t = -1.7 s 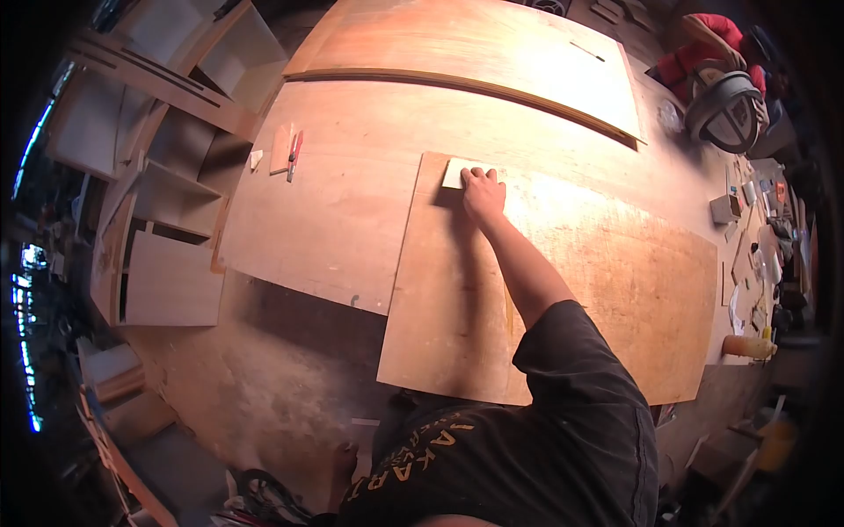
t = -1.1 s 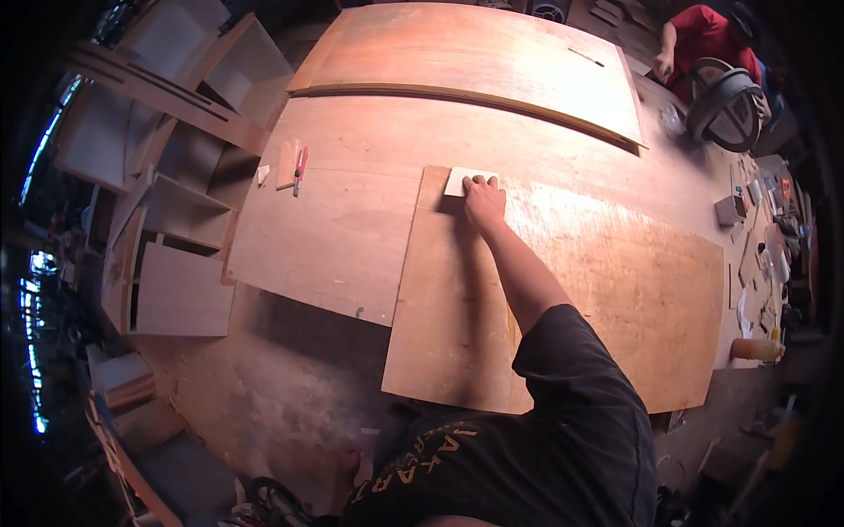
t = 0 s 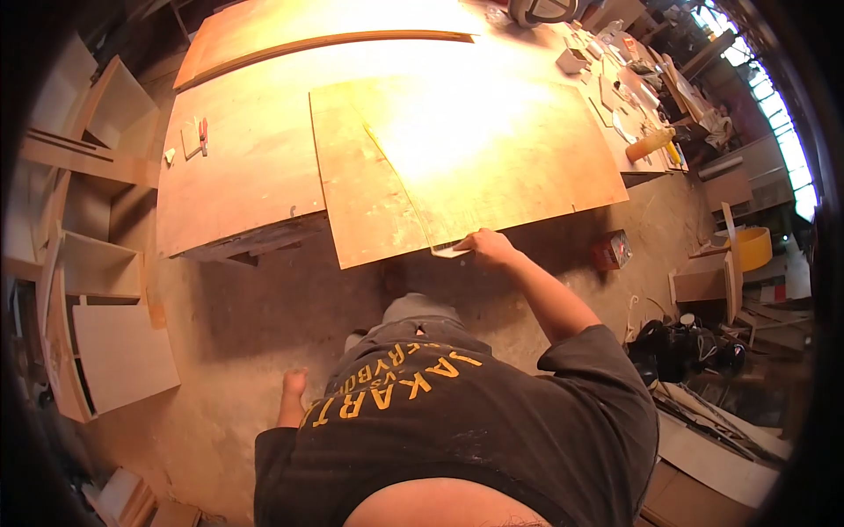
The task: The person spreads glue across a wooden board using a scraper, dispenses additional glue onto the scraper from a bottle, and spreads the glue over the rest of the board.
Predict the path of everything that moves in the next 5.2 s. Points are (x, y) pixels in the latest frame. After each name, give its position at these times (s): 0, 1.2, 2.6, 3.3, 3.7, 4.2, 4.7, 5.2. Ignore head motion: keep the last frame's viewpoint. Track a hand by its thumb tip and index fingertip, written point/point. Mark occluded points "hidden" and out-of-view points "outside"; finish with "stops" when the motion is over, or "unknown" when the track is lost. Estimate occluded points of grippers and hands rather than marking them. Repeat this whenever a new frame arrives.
flat square glue scraper: (451, 250) (323, 87) (378, 161) (403, 168) (331, 87) (314, 87) (320, 84) (318, 96)
left hand: (307, 368)/(302, 372) (325, 368)/(322, 369) (315, 373)/(311, 376) (304, 361)/(294, 361) (313, 378)/(308, 382) (331, 375)/(330, 378) (325, 372)/(321, 376) (325, 373)/(323, 379)
right hand: (478, 255)/(460, 247) (331, 92)/(324, 90) (399, 163)/(383, 164) (428, 183)/(408, 174) (347, 91)/(338, 89) (326, 88)/(323, 89) (328, 85)/(320, 87) (331, 98)/(321, 95)

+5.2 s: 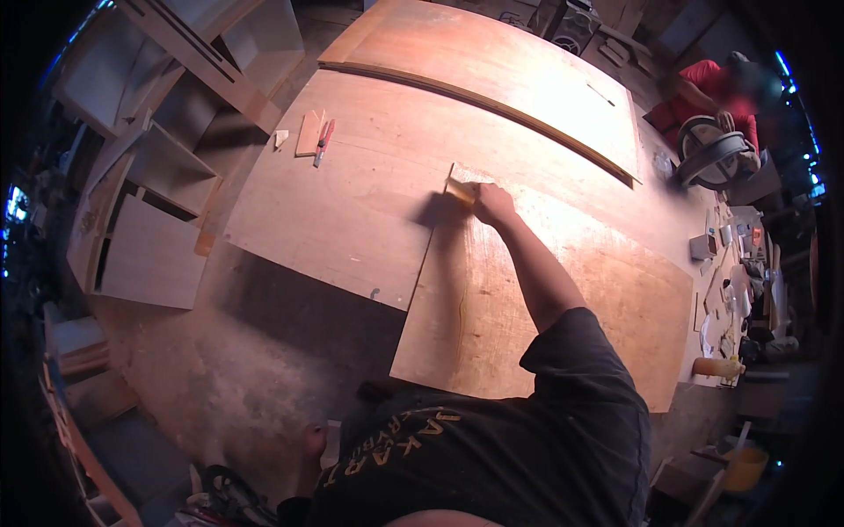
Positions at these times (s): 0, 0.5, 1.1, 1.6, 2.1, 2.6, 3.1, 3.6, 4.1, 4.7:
flat square glue scraper: (462, 191) (453, 197) (462, 212) (454, 257) (451, 317) (439, 401) (441, 251) (423, 291) (442, 278) (436, 310)
left hand: (324, 425)/(319, 425) (323, 426)/(318, 425) (324, 423)/(318, 420) (319, 420)/(312, 417) (316, 424)/(310, 419) (306, 413)/(299, 407) (311, 421)/(304, 417) (323, 427)/(319, 424) (315, 425)/(307, 423) (313, 423)/(305, 418)
right hand: (473, 203)/(465, 191) (465, 214)/(456, 206) (476, 234)/(466, 216) (468, 267)/(458, 255) (470, 339)/(454, 321) (452, 414)/(438, 397) (457, 268)/(456, 262) (432, 302)/(426, 296) (446, 302)/(447, 285) (450, 326)/(443, 309)

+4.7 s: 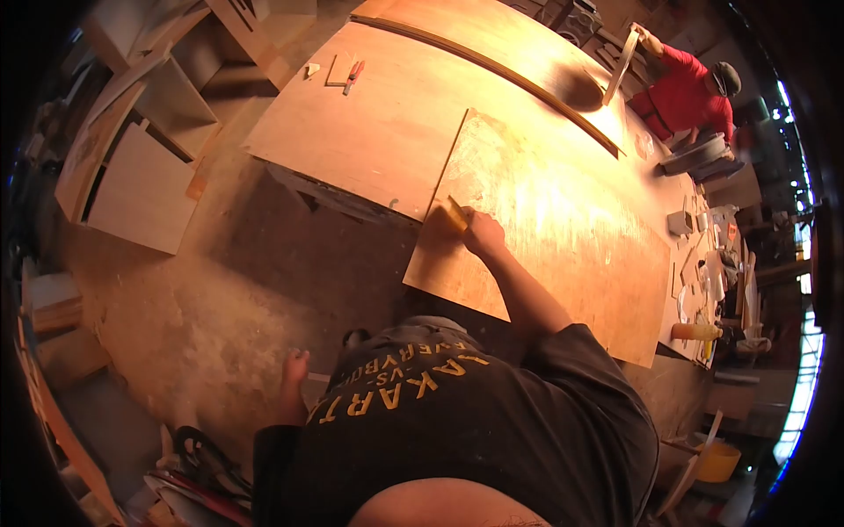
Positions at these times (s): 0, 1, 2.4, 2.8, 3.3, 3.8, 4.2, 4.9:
flat square glue scraper: (456, 212) (448, 258) (448, 264) (432, 319) (599, 327) (589, 291) (494, 199) (465, 136)
left hand: (308, 350)/(298, 348) (301, 351)/(293, 347) (303, 349)/(294, 346) (309, 347)/(301, 341) (338, 343)/(327, 336) (366, 359)/(353, 351) (337, 328)/(327, 321) (298, 307)/(290, 305)
right hand: (469, 227)/(461, 214) (463, 273)/(452, 258) (458, 286)/(450, 268) (456, 338)/(435, 317) (591, 343)/(595, 325) (586, 307)/(585, 291) (505, 219)/(500, 206) (473, 153)/(468, 149)

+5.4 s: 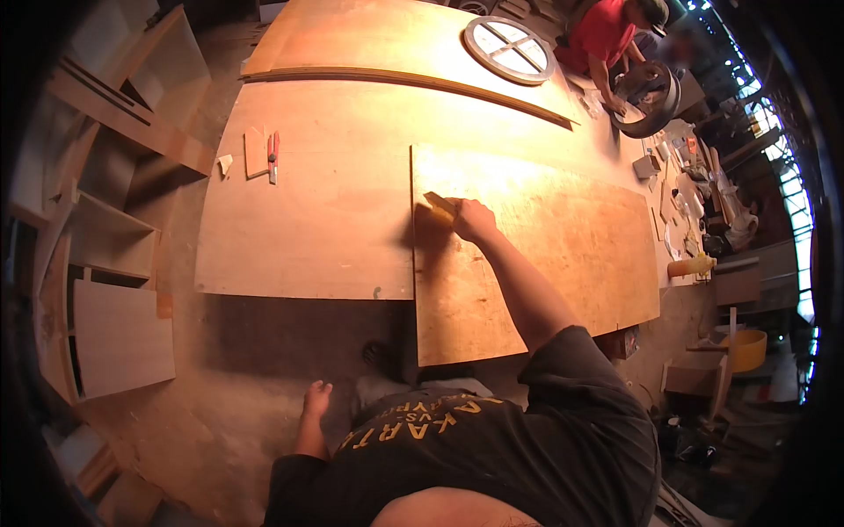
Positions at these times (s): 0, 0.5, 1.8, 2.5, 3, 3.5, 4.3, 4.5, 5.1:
flat square glue scraper: (442, 206) (440, 223) (469, 277) (476, 368) (513, 274) (487, 255) (505, 354) (509, 383) (662, 395)
left hand: (330, 384)/(323, 382) (324, 398)/(314, 394) (327, 396)/(318, 390) (347, 387)/(336, 381) (348, 387)/(337, 381) (341, 402)/(330, 398) (382, 400)/(368, 394) (389, 393)/(375, 386) (462, 386)/(442, 366)
right hand: (458, 214)/(444, 204) (466, 224)/(440, 223) (499, 282)/(469, 273) (492, 380)/(474, 367) (524, 291)/(521, 279) (505, 275)/(488, 256) (518, 365)/(503, 357) (526, 389)/(510, 382) (653, 406)/(663, 398)

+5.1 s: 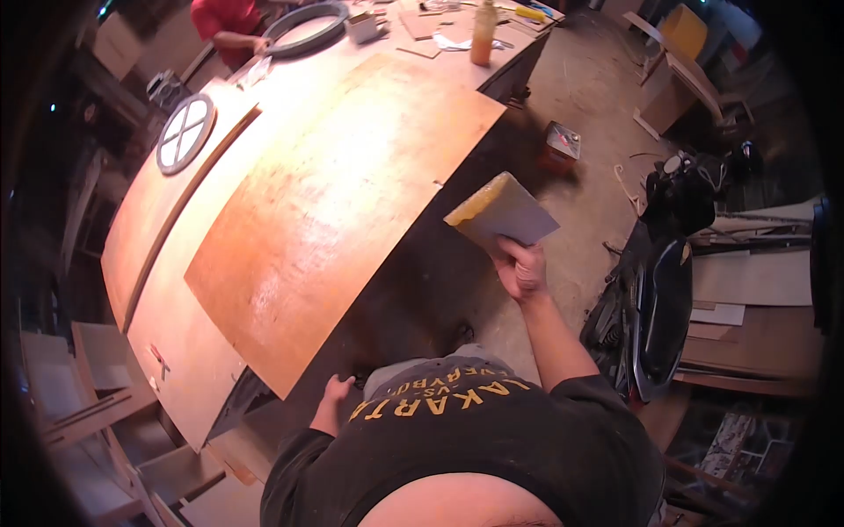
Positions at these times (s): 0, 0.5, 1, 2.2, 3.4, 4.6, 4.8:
flat square glue scraper: (500, 215) (593, 187) (588, 58) outside stops
left hand: (353, 377)/(335, 373) (456, 267)/(435, 236) (482, 155)/(465, 127) (483, 220)/(472, 230) (478, 211)/(466, 220) stops
right hand: (500, 240)/(509, 213) (590, 207)/(595, 193) (587, 72)/(591, 62) outside stops

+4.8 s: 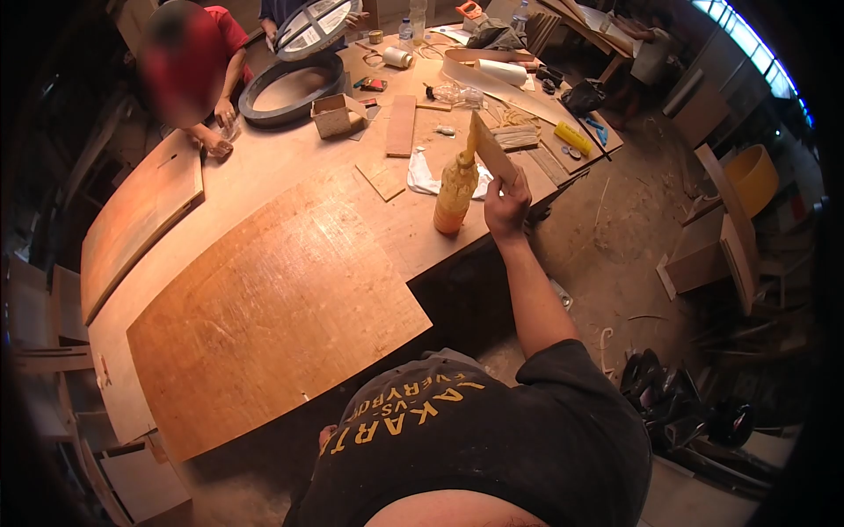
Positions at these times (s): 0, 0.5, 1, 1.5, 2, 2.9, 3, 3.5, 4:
left hand: (341, 430)/(333, 428) (341, 429)/(333, 428) (341, 429)/(333, 427) (342, 428)/(334, 426) (341, 426)/(333, 425) (428, 277)/(395, 236) (455, 241)/(417, 199) (471, 202)/(431, 176) (471, 204)/(431, 176)

